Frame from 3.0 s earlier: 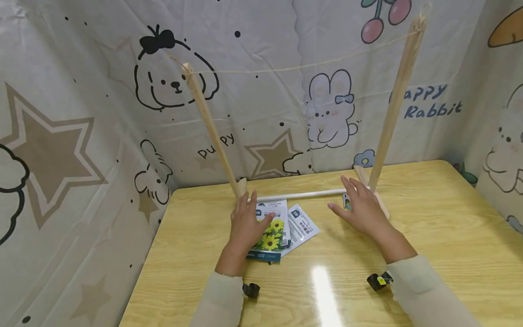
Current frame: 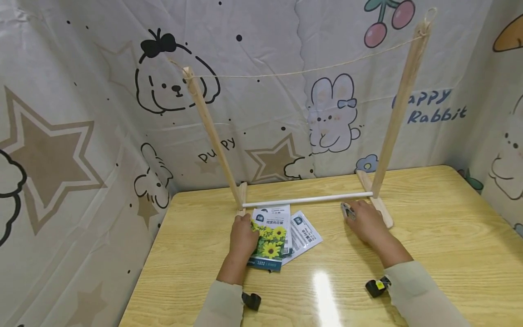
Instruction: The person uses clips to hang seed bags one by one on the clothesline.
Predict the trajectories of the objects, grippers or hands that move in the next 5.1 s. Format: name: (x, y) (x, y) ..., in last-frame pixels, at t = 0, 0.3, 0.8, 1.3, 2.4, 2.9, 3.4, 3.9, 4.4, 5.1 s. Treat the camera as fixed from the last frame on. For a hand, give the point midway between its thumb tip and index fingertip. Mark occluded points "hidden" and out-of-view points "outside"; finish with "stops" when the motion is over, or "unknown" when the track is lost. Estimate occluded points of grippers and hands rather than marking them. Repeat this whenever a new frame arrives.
sunflower seed bag: (267, 241) (268, 241) (267, 240) (267, 237) (271, 231) (271, 228) (271, 224) (270, 219) (268, 216) (269, 213)
left hand: (253, 221) (252, 223) (253, 222) (253, 220) (255, 215) (255, 213) (255, 210) (253, 207) (252, 205) (251, 203)

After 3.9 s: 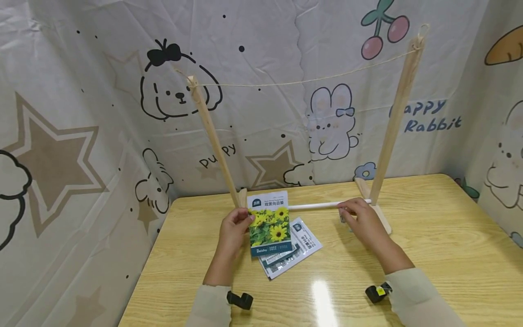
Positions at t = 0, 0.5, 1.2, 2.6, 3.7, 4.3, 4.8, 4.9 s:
sunflower seed bag: (270, 224) (268, 221) (268, 218) (265, 211) (262, 204) (259, 201) (255, 197) (254, 197)
gray clip: (342, 217) (342, 215) (341, 215) (343, 209) (347, 198) (349, 195) (351, 190) (351, 189)
left hand: (253, 212) (252, 210) (251, 208) (247, 200) (244, 194) (240, 191) (237, 187) (236, 187)
right hand: (336, 208) (336, 208) (334, 207) (339, 202) (342, 194) (342, 189) (345, 184) (345, 184)

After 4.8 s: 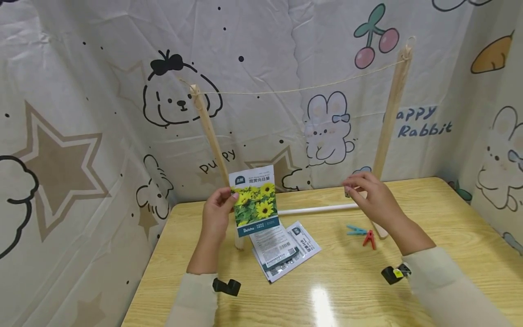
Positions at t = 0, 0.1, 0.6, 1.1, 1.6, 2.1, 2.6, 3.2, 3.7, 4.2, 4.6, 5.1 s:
sunflower seed bag: (254, 201) (254, 201) (252, 198) (251, 195) (250, 192) (249, 188) (247, 183) (247, 176) (247, 173) (246, 168) (244, 165) (241, 159)
gray clip: (347, 193) (347, 192) (348, 189) (347, 185) (347, 181) (348, 177) (347, 174) (344, 169) (342, 164) (342, 159) (340, 155) (337, 148)
left hand: (237, 191) (236, 190) (234, 187) (233, 185) (231, 182) (231, 179) (229, 174) (229, 167) (229, 163) (227, 159) (225, 156) (221, 150)
right hand: (342, 187) (342, 187) (342, 183) (343, 180) (343, 176) (343, 173) (342, 170) (339, 166) (336, 160) (337, 155) (335, 151) (331, 145)

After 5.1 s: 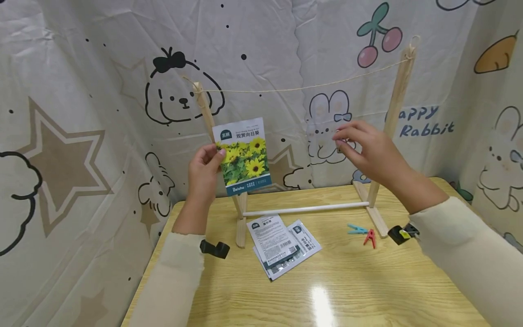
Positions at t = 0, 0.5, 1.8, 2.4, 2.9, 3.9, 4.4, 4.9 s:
sunflower seed bag: (243, 157) (241, 153) (242, 146) (238, 143) (236, 141) (238, 137) stops
gray clip: (339, 147) (335, 142) (324, 124) (314, 114) (308, 109) (290, 91) (278, 82) (269, 79)
left hand: (224, 149) (223, 145) (222, 138) (218, 136) (218, 133) (219, 129) stops
right hand: (334, 144) (331, 139) (320, 121) (312, 111) (307, 104) (289, 84) (278, 74) (268, 70)

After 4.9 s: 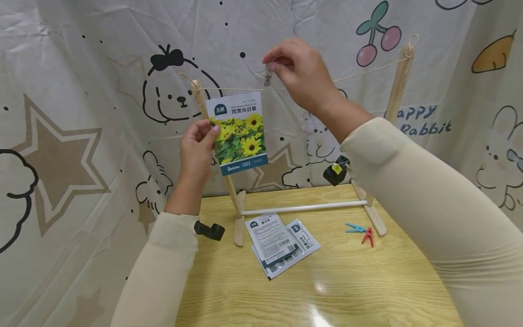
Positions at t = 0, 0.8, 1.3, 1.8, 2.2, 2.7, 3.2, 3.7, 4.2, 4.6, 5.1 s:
gray clip: (268, 76) (254, 79) (247, 81) (242, 84) (239, 87) (239, 91) stops
right hand: (267, 68) (253, 68) (247, 71) (242, 73) (238, 78) (237, 83) (236, 85) (234, 86) (239, 85) (244, 85) (253, 89)

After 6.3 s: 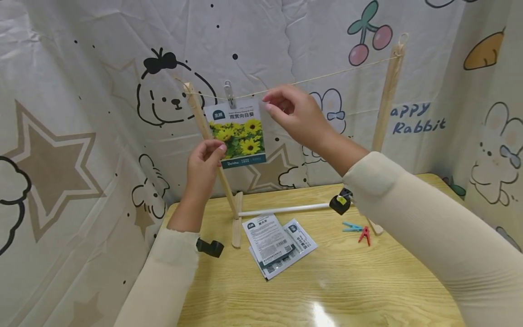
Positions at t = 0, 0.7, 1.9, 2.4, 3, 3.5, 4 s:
left hand: (225, 146) (230, 151) (242, 161) (245, 167) (251, 174) (254, 181) (258, 187)
right hand: (265, 107) (273, 118) (286, 139) (293, 145) (302, 151) (309, 157) (313, 163)

